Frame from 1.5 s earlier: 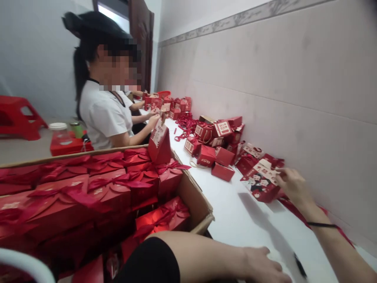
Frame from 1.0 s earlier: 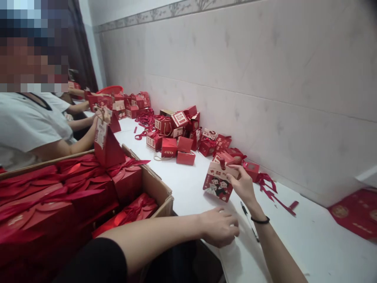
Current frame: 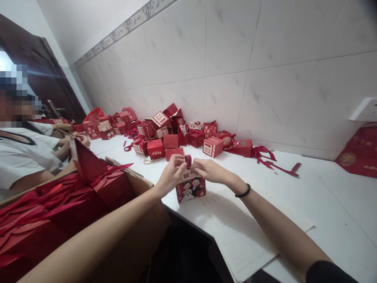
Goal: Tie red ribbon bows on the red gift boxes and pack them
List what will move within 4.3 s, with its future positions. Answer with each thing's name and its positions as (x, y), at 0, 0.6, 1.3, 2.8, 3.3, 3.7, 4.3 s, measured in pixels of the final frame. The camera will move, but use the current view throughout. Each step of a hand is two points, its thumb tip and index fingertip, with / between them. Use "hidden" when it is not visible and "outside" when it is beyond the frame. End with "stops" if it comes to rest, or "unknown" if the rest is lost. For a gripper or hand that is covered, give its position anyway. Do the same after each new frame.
red gift box with cartoon wedding couple: (191, 185) (191, 186) (190, 186) (189, 170) (189, 177) (186, 174) (187, 171)
left hand: (187, 163)/(185, 160) (186, 164)/(189, 161) (188, 167)/(190, 160) (179, 156)/(186, 162) (179, 158)/(184, 165) (178, 159)/(186, 162) (176, 155)/(182, 158)
right hand: (196, 169)/(193, 169) (192, 167)/(198, 175) (193, 167)/(189, 168) (201, 148)/(197, 154) (198, 154)/(197, 150) (198, 152)/(196, 155) (198, 159)/(196, 142)

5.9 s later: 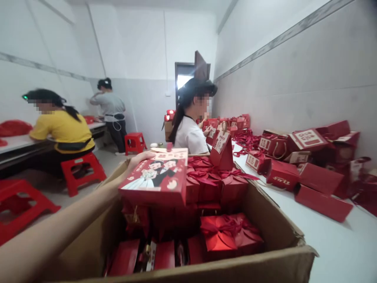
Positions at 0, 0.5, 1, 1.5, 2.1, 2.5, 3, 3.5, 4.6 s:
red gift box with cartoon wedding couple: (158, 178) (187, 138) (202, 146) (213, 150) (207, 150) stops
left hand: (153, 150)/(159, 149) (180, 131)/(179, 129) (213, 142)/(206, 133) (240, 152)/(239, 142) unknown

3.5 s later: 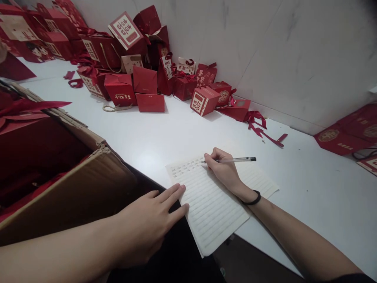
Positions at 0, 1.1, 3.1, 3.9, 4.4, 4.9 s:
red cube gift box with ribbon bow: (205, 101) (205, 101) (205, 101) (205, 101) (188, 102) (196, 105)
clear pen with black ends: (230, 160) (230, 160) (246, 155) (224, 153) stops
right hand: (205, 155)/(214, 164) (208, 156)/(219, 165) (237, 142)/(233, 136) (148, 110)/(148, 110) (167, 94)/(171, 86) (193, 110)/(209, 89)

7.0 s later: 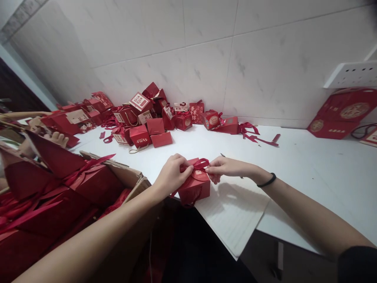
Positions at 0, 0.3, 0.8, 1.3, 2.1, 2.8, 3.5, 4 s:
left hand: (191, 166)/(190, 170) (192, 167)/(188, 172) (190, 167)/(189, 170) (183, 166)/(188, 166) (191, 172)/(191, 172) (185, 172)/(189, 168) (177, 168)/(179, 167) (184, 165)/(181, 168)
right hand: (203, 171)/(211, 180) (205, 180)/(218, 187) (202, 174)/(208, 177) (183, 206)/(175, 192) (187, 189)/(184, 192) (205, 160)/(197, 155) (204, 162)/(204, 165) (201, 160)/(203, 164)

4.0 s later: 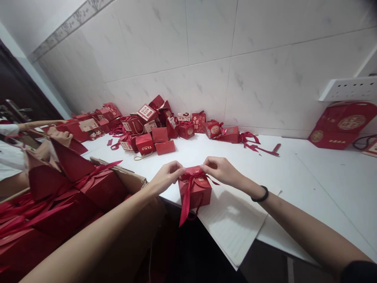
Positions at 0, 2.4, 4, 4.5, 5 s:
red cube gift box with ribbon bow: (194, 187) outside outside hidden hidden
left hand: (186, 171)/(183, 174) outside outside/(14, 256) unknown
right hand: (202, 167)/(204, 171) (216, 169)/(221, 171) unknown

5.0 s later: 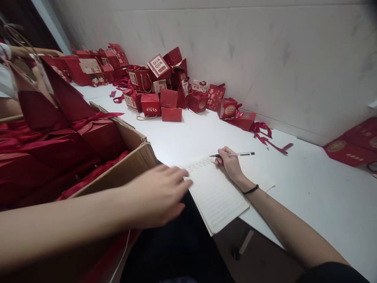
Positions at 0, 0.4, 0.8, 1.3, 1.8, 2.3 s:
clear pen with black ends: (233, 155) (236, 158) (234, 156) (235, 155) (236, 156) (244, 153)
left hand: (177, 207)/(187, 187) (196, 217)/(218, 184) (189, 210)/(218, 185) stops
right hand: (216, 148)/(222, 155) (215, 150)/(218, 154) (216, 154)/(223, 162) (217, 155)/(224, 162) (218, 154)/(226, 161) (223, 149)/(229, 158)

